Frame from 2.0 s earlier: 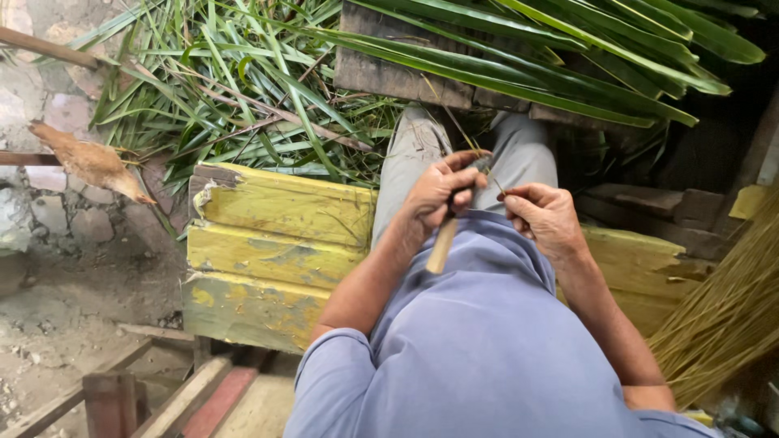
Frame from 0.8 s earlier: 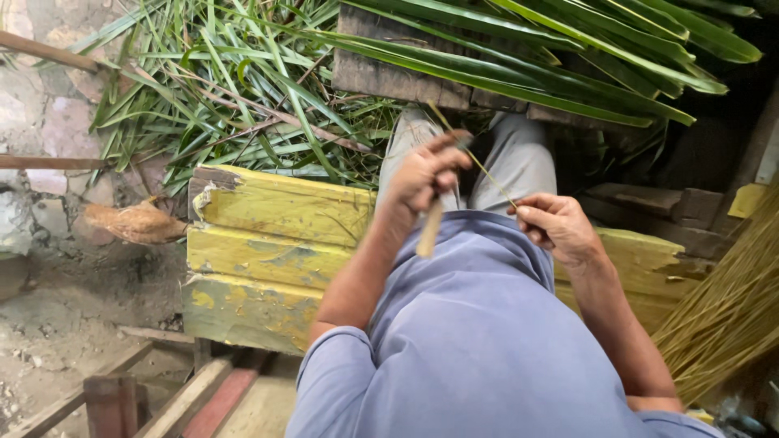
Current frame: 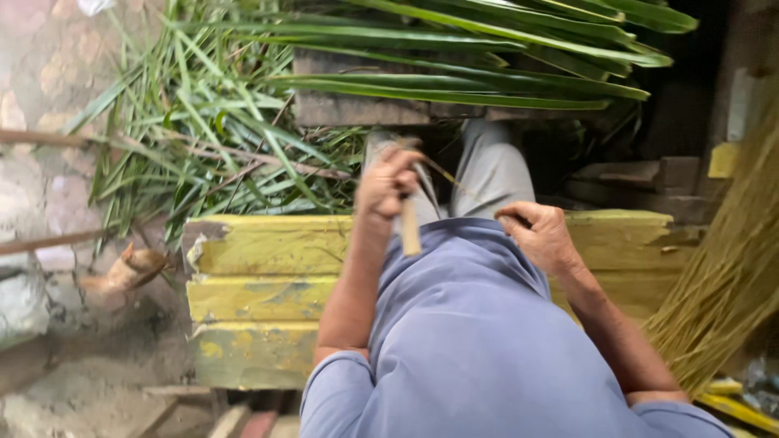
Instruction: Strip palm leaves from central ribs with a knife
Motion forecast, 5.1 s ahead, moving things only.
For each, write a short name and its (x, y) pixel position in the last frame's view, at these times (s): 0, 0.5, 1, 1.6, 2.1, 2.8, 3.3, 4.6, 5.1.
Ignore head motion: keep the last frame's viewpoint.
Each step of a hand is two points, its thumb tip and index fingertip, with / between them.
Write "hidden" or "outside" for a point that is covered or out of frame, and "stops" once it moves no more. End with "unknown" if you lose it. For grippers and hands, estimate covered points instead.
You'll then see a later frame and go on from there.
wooden-handled knife: (408, 207) (350, 194) (372, 173) (374, 179) (377, 197) (387, 190) (385, 184) (384, 188) (384, 193)
thin palm rib: (448, 178) (625, 216) outside hidden hidden hidden hidden hidden hidden
left hand: (418, 156)/(407, 149) (341, 146)/(339, 142) (374, 126)/(375, 121) (378, 131)/(381, 128) (377, 163)/(369, 165) (363, 147)/(364, 153) (364, 146)/(364, 149) (366, 150)/(369, 155) (363, 153)/(365, 156)
right hand: (501, 221)/(496, 212) outside outside (771, 353)/outside (537, 211)/(541, 200) outside outside outside (478, 14)/(473, 34)

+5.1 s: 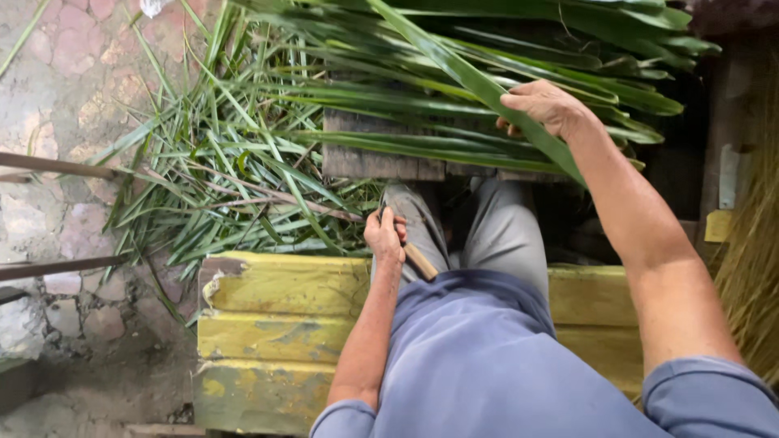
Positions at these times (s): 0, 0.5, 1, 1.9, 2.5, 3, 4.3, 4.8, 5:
wooden-handled knife: (405, 247) (405, 248) (430, 271) (448, 264) (465, 255) (468, 254) (437, 263) (458, 281) (456, 282)
palm leaf with central rib: (456, 68) (452, 114) (429, 131) (444, 172) (440, 177) (443, 177) (392, 153) (379, 156) (378, 156)
long green palm leaf: (463, 73) (459, 126) (438, 143) (450, 185) (446, 189) (450, 190) (482, 167) stops
left hand: (387, 209)/(388, 211) (376, 211)/(382, 214) (426, 225)/(424, 223) (451, 221)/(445, 218) (478, 211)/(463, 205) (483, 213)/(467, 206) (422, 222)/(427, 222) (463, 237)/(464, 223) (461, 237)/(463, 223)
right hand: (501, 100)/(496, 114) (503, 162)/(496, 157) (508, 220)/(506, 220) (493, 230)/(487, 238) (492, 230)/(486, 245) (489, 238)/(489, 245) (487, 230)/(485, 241) (476, 228)/(469, 232) (478, 228)/(471, 231)

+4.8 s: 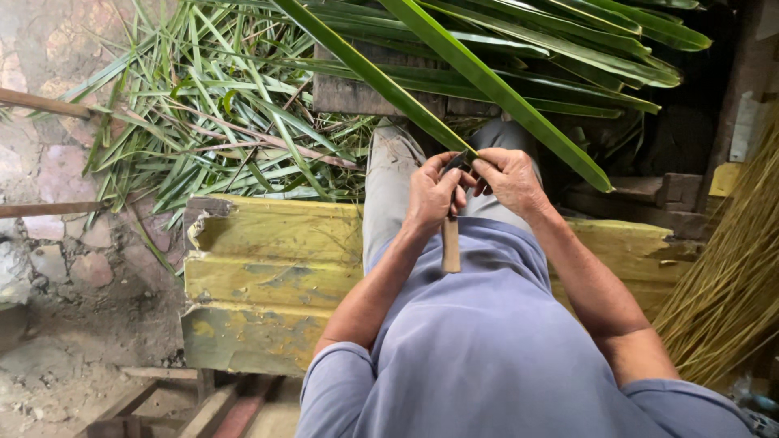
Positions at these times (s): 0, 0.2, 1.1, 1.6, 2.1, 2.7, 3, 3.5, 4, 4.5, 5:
wooden-handled knife: (450, 217) (449, 218) (447, 207) (423, 208) (378, 195) (431, 215) (405, 206) (410, 215) (311, 199) (373, 218) (351, 188)
palm leaf with central rib: (371, 75) (371, 75) (364, 80) (353, 109) (378, 142) (367, 113) (363, 130) (376, 146) (440, 185) (448, 136) (399, 164)
left hand: (459, 169)/(460, 156) (457, 170)/(459, 156) (459, 167)/(456, 161) (436, 162)/(431, 158) (377, 149)/(373, 149) (431, 168)/(425, 168) (396, 162)/(390, 164) (404, 171)/(398, 172) (292, 162)/(284, 171) (335, 168)/(344, 174) (318, 136)/(323, 156)
right hand: (473, 162)/(466, 166) (475, 161)/(468, 164) (478, 165)/(467, 161) (493, 198)/(475, 182) (550, 215)/(542, 226) (482, 203)/(467, 189) (520, 235)/(513, 203) (441, 189)/(437, 186) (528, 209)/(518, 211) (468, 166)/(462, 169) (480, 182)/(480, 189)

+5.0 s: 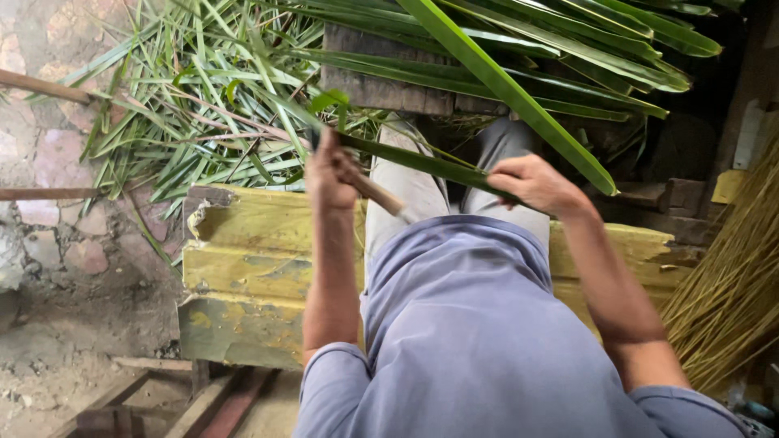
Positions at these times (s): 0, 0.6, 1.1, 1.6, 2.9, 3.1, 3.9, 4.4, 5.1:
wooden-handled knife: (358, 180) (415, 201) (364, 177) (293, 175) (408, 210) stops
palm leaf with central rib: (408, 158) (427, 165) (391, 147) hidden (413, 183) stops
long green palm leaf: (499, 82) (499, 82) (499, 82) (499, 82) (484, 65) (486, 63) (486, 63) (531, 66) (508, 67)
left hand: (327, 125)/(331, 147) (412, 150)/(410, 168) (347, 128)/(348, 141) (271, 127)/(267, 140) (409, 168)/(412, 176) (409, 167)/(412, 175) stops
right hand: (488, 180)/(487, 186) (455, 165)/(451, 150) (455, 148)/(445, 152) unknown

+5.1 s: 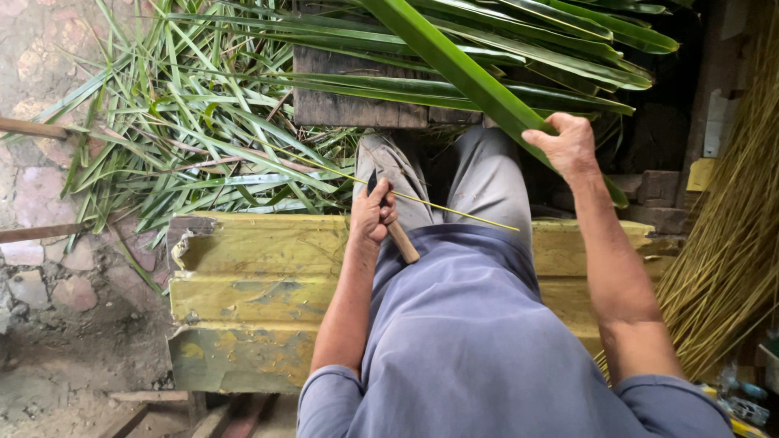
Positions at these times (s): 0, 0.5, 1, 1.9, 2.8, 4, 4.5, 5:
wooden-handled knife: (391, 220) (399, 218) (406, 218) (424, 232) (369, 203) (421, 238) (423, 237) (376, 209)
palm leaf with central rib: (393, 193) (413, 187) (373, 126) (373, 118) (387, 152) (363, 121) (361, 133) (385, 157)
long green palm leaf: (472, 80) (524, 63) stops
left hand: (386, 177)/(390, 185) (399, 173)/(403, 179) (400, 164)/(403, 166) (438, 184)/(441, 171) (362, 150)/(360, 136) (434, 192)/(436, 176) (433, 189)/(435, 173) (371, 161)/(367, 150)
right hand: (523, 133)/(536, 129) (514, 118)/(522, 99) (456, 177)/(452, 175) (454, 182)/(454, 180) (484, 206)/(481, 203) (454, 187)/(453, 186) (457, 191)/(453, 187) (484, 208)/(478, 201)

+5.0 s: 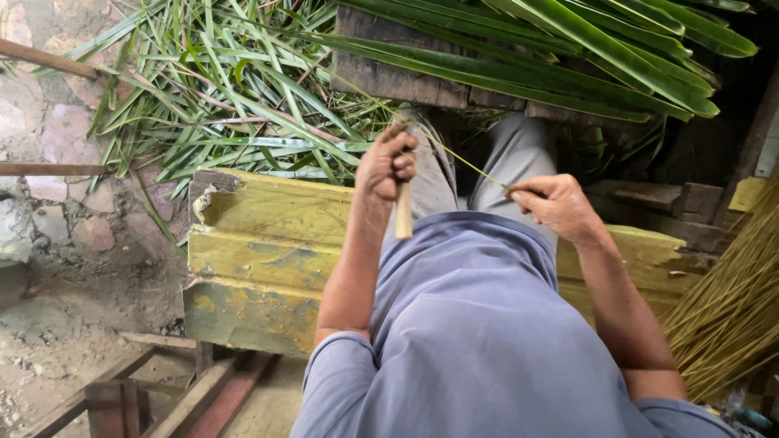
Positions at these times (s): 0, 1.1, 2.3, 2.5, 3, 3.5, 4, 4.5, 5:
wooden-handled knife: (403, 185) (455, 224) (435, 201) (437, 217) (421, 199) (431, 214) (425, 209) (413, 193) (301, 165)
palm leaf with central rib: (420, 131) (401, 104) (419, 121) (419, 113) (412, 125) (417, 134) (410, 123) (421, 131) (463, 149)
left hand: (404, 134)/(402, 123) (477, 178)/(481, 161) (439, 150)/(437, 138) (450, 166)/(450, 153) (441, 156)/(446, 146) (455, 171)/(462, 153) (444, 163)/(448, 145) (420, 143)/(420, 127) (282, 118)/(272, 103)
right hand: (516, 197)/(511, 190) (498, 179)/(498, 172) (519, 214)/(515, 199) (493, 176)/(490, 171) (494, 189)/(491, 184) (489, 183)/(484, 180) (489, 195)/(484, 194) (507, 207)/(501, 202) (545, 213)/(538, 217)

